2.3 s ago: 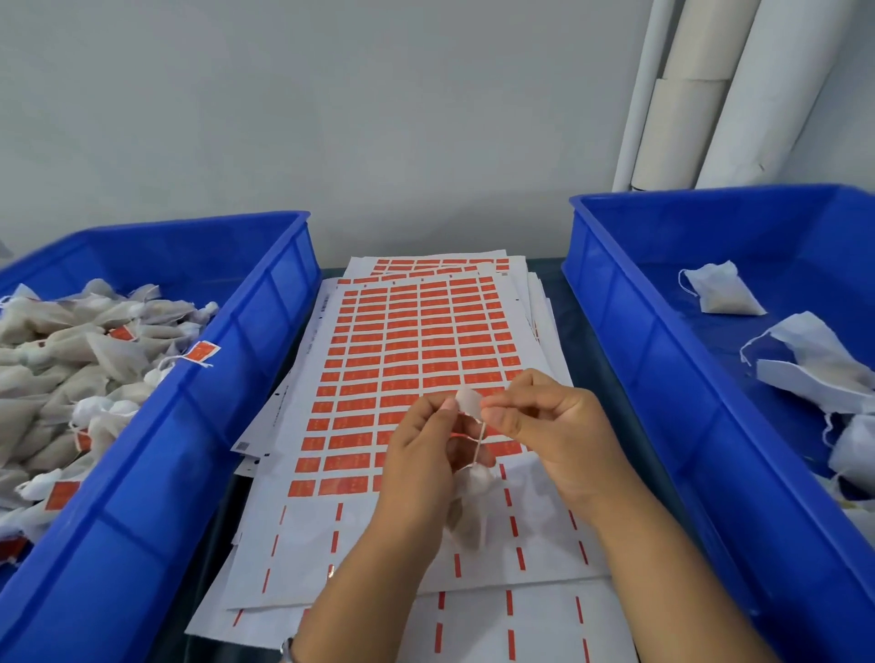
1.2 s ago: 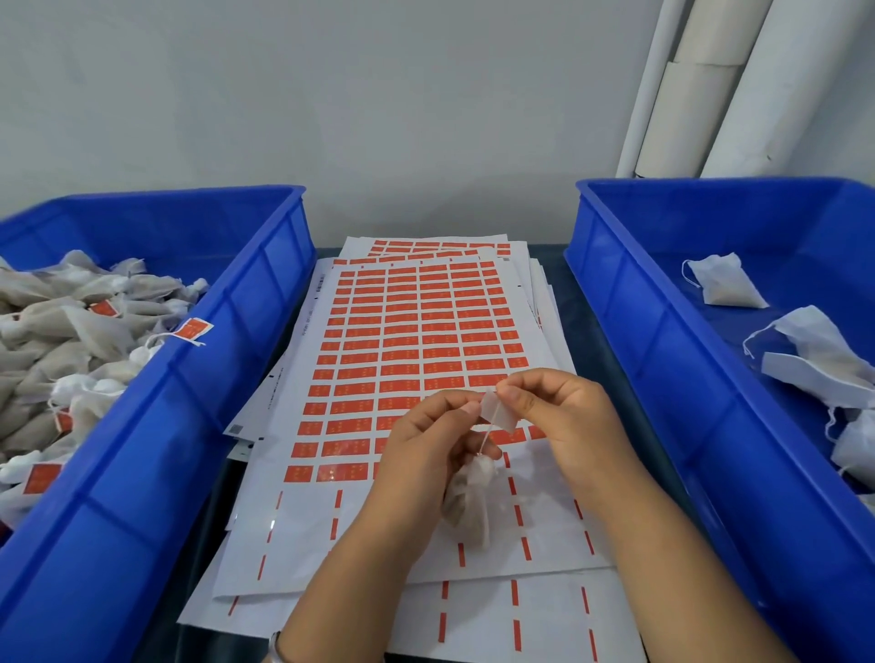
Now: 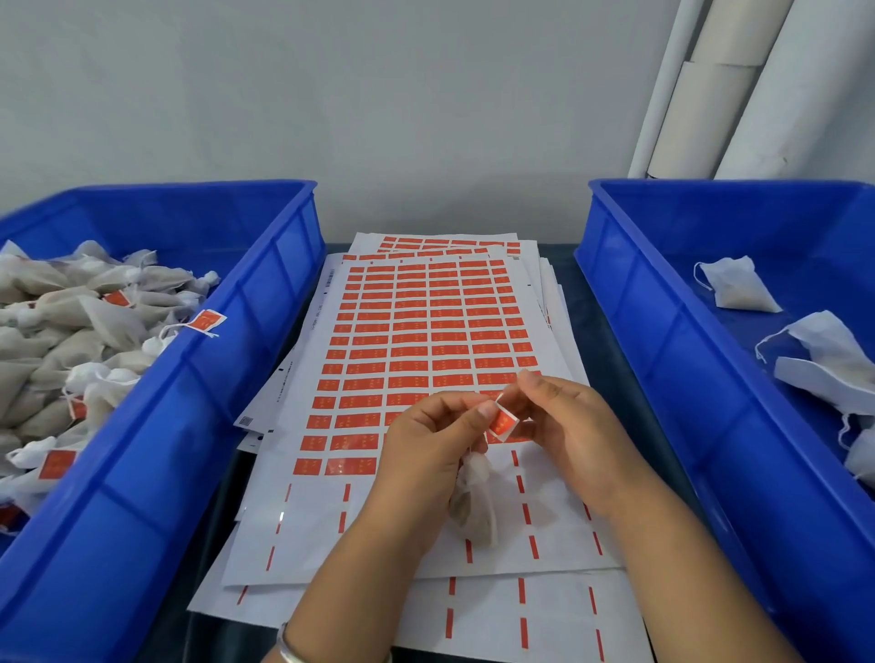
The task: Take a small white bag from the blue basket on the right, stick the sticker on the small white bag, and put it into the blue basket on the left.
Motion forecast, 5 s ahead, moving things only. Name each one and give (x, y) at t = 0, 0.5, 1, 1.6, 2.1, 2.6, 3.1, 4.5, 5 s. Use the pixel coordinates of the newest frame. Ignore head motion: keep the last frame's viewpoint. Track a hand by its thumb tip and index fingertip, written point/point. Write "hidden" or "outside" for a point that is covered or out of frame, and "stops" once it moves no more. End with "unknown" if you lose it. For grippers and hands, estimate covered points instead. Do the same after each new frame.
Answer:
small white drawstring bag: (473, 498) (474, 488) (475, 483) (386, 367) (140, 338) (145, 355) stops
red and white sticker: (502, 422) (492, 404) (500, 398) (364, 276) (98, 257) hidden hidden hidden hidden
small white drawstring bag: (823, 384) (823, 384) (823, 384) (823, 384) (823, 384) (823, 384) (823, 384) (823, 384) (832, 406)
left hand: (495, 401)/(505, 399) (483, 395)/(493, 387) (487, 405)/(492, 411) (342, 285)/(355, 295) (70, 273)/(97, 286) (379, 332)/(407, 331) (536, 453)/(541, 434) (539, 462)/(546, 448) (539, 462)/(546, 448)
right hand: (523, 374)/(485, 384) (490, 404)/(481, 407) (504, 392)/(495, 396) (501, 401)/(477, 402) (491, 422)/(476, 436) (481, 394)/(469, 418) (801, 263)/(763, 267) (836, 346)/(839, 383) (796, 389)/(800, 405)

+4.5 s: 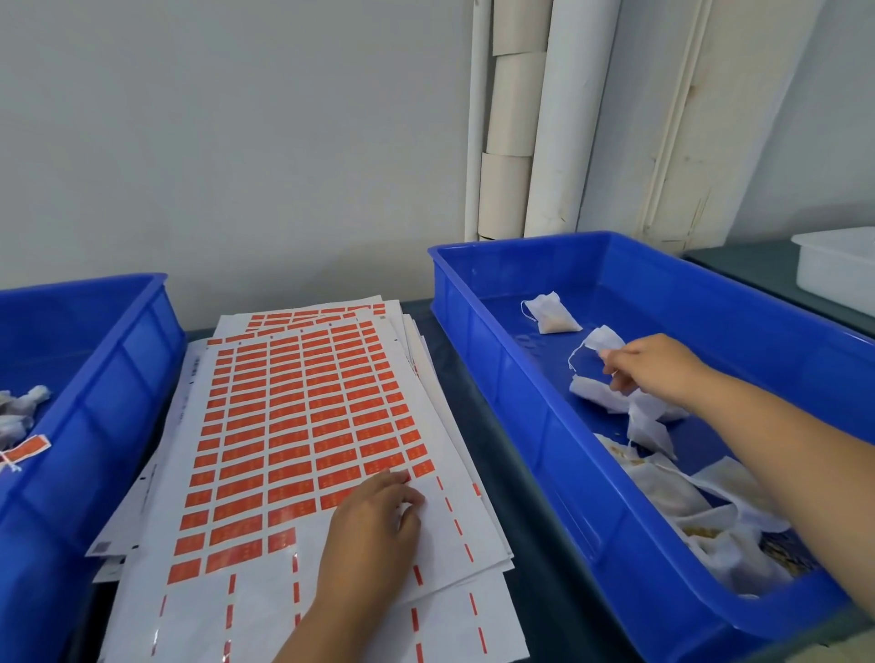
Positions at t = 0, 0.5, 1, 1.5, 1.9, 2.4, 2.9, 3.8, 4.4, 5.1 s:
small white drawstring bag: (602, 394) (601, 396) (521, 316) (340, 457) (326, 446) (338, 430) (343, 447) (338, 480) (332, 444) (313, 468)
left hand: (419, 497)/(425, 483) (419, 497)/(425, 483) (401, 469)/(403, 454) (364, 413)/(353, 424) (321, 440)/(325, 418) (324, 437)/(330, 435) (321, 442)/(324, 444) (231, 426)/(240, 433) (339, 441)/(332, 452) (314, 428)/(324, 446)
right hand: (601, 352)/(611, 377) (589, 388)/(596, 398) (515, 272)/(516, 287) (363, 402)/(367, 403) (347, 404)/(349, 403) (323, 440)/(319, 411) (316, 445)/(326, 434) (320, 474)/(311, 490) (328, 451)/(333, 457) (314, 467)/(320, 438)

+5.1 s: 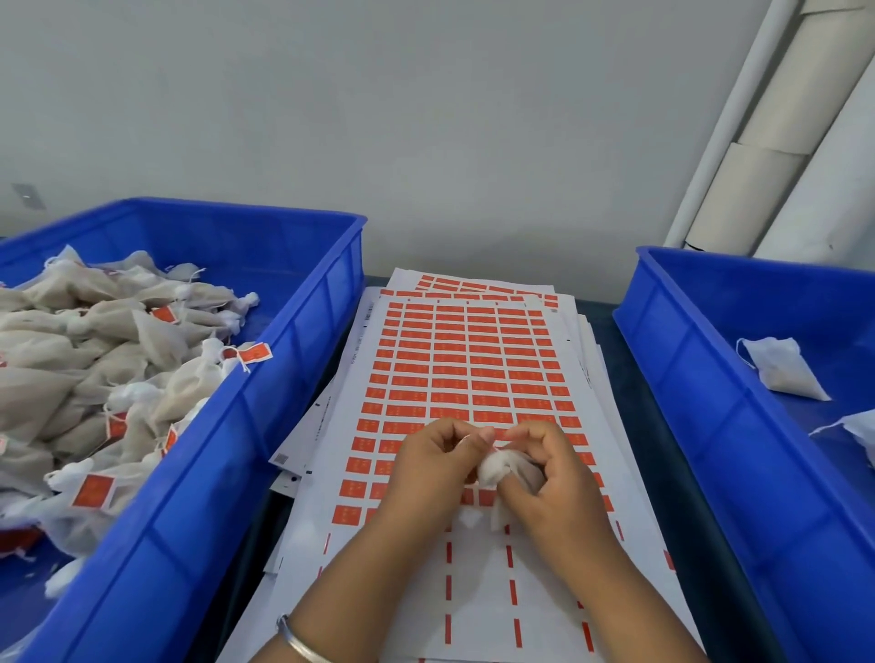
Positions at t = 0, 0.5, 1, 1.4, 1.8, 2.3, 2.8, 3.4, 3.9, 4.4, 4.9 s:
small white drawstring bag: (509, 477) (513, 470) (520, 472) (520, 500) (527, 482) (525, 485) (527, 484) (517, 507) (540, 527) (529, 557) (521, 577)
left hand: (490, 419)/(498, 444) (494, 431)/(501, 450) (514, 438)/(508, 429) (500, 428)/(506, 430) (493, 446)/(518, 439) (503, 446)/(508, 428) (508, 447)/(512, 435) (446, 407)/(449, 405) (480, 425)/(485, 425) (451, 456)/(434, 418) (475, 537)/(424, 461)
right hand: (480, 462)/(500, 435) (495, 448)/(501, 434) (500, 441)/(503, 438) (488, 453)/(470, 448) (505, 440)/(490, 433) (506, 436)/(506, 442) (509, 434)/(508, 442) (477, 468)/(481, 434) (500, 447)/(485, 448) (498, 463)/(476, 452) (490, 486)/(465, 480)

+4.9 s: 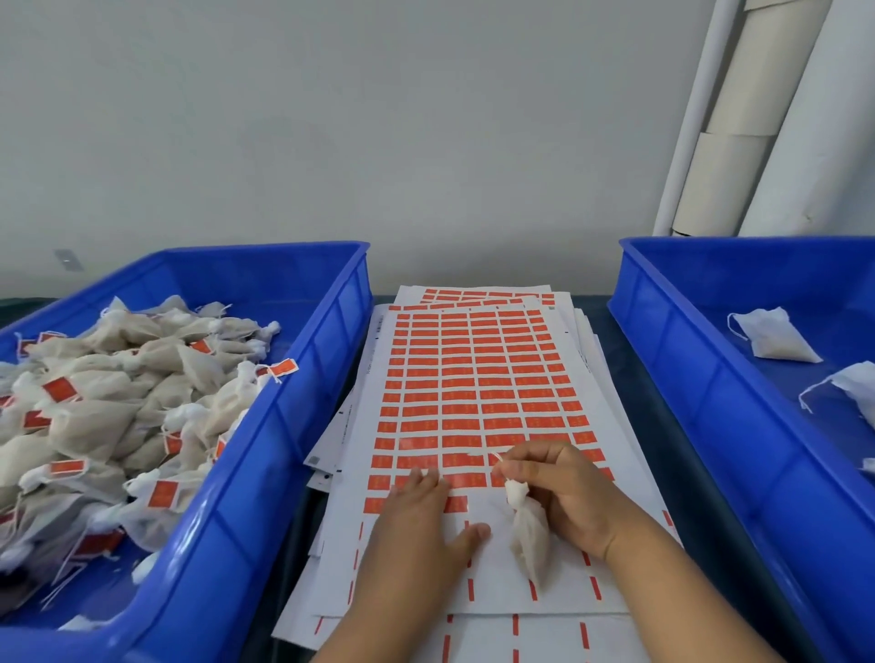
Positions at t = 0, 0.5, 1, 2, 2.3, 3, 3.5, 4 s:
left hand: (490, 512)/(440, 452) (482, 504)/(450, 457) (474, 493)/(469, 502) (461, 493)/(451, 479) (482, 501)/(432, 457) (469, 497)/(460, 488) (464, 492)/(458, 496) (472, 498)/(454, 480)

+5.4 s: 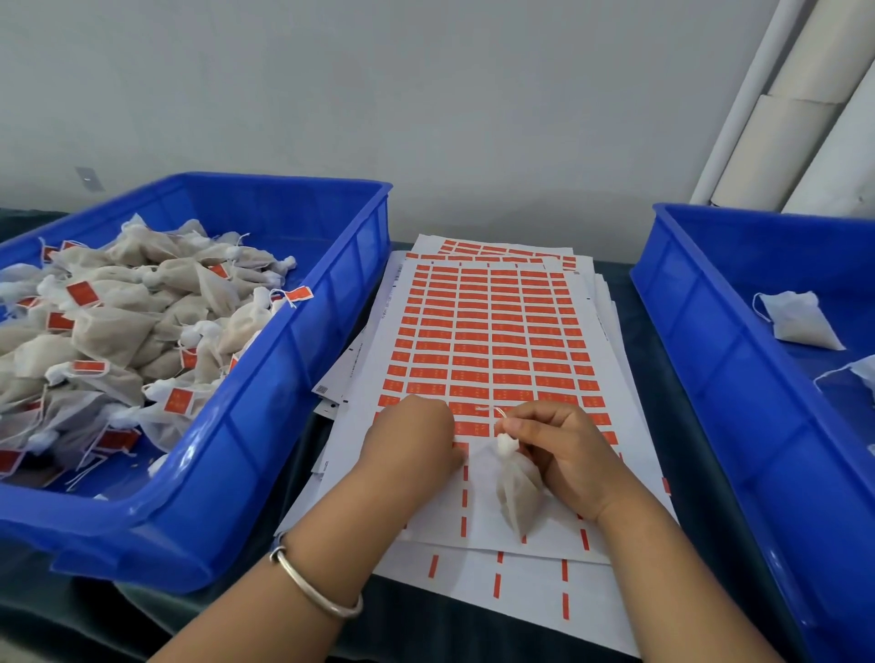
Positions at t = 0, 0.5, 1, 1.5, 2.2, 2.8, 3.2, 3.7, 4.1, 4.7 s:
small white drawstring bag: (517, 488) (517, 489) (519, 487) (513, 478) (511, 455) (513, 451) (510, 451) (518, 438) (525, 448) (518, 439)
red and white sticker: (444, 446) (444, 446) (444, 446) (467, 405) (500, 345) (549, 381) (549, 386) (559, 389) (551, 393) (550, 392)
left hand: (464, 436)/(445, 414) (464, 443)/(448, 427) (470, 437)/(452, 422) (449, 422)/(446, 421) (513, 332)/(510, 341) (539, 371)/(556, 383) (535, 370)/(554, 387) (565, 393)/(570, 390) (553, 402)/(560, 395) (551, 389)/(547, 389)
right hand: (496, 414)/(482, 416) (496, 416)/(482, 418) (497, 414)/(483, 417) (516, 404)/(499, 396) (534, 383)/(526, 383) (568, 366)/(555, 361) (560, 363)/(555, 362) (562, 365)/(557, 367) (565, 365)/(555, 368) (549, 370)/(545, 366)

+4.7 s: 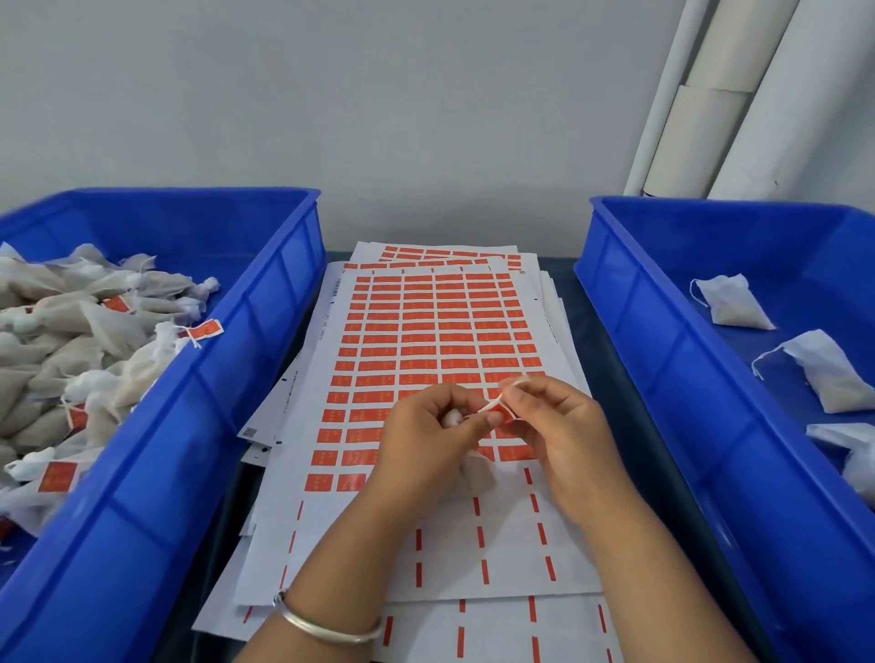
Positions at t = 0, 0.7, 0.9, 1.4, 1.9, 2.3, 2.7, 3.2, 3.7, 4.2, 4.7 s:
small white drawstring bag: (472, 468) (450, 468) (332, 431) outside hidden hidden hidden hidden hidden hidden hidden
red and white sticker: (502, 411) (473, 406) (365, 304) outside (45, 355) hidden hidden hidden hidden hidden hidden
small white drawstring bag: hidden hidden hidden hidden hidden hidden outside outside outside (808, 244) (488, 418)
left hand: (502, 408)/(497, 409) (473, 384)/(473, 395) (377, 284)/(366, 294) outside (7, 360)/(17, 370) (80, 244)/(115, 268) (510, 490)/(496, 467) (522, 495)/(499, 445) (524, 500)/(501, 451) (531, 488)/(511, 433) (463, 380)/(459, 358)
right hand: (499, 387)/(494, 383) (471, 426)/(465, 396) (470, 425)/(462, 410) (468, 428)/(454, 420) (449, 446)/(440, 440) (474, 413)/(453, 424) outside/(874, 340) (803, 453)/(803, 423) (832, 414)/(829, 425) (794, 164)/(774, 163) (494, 363)/(483, 361)

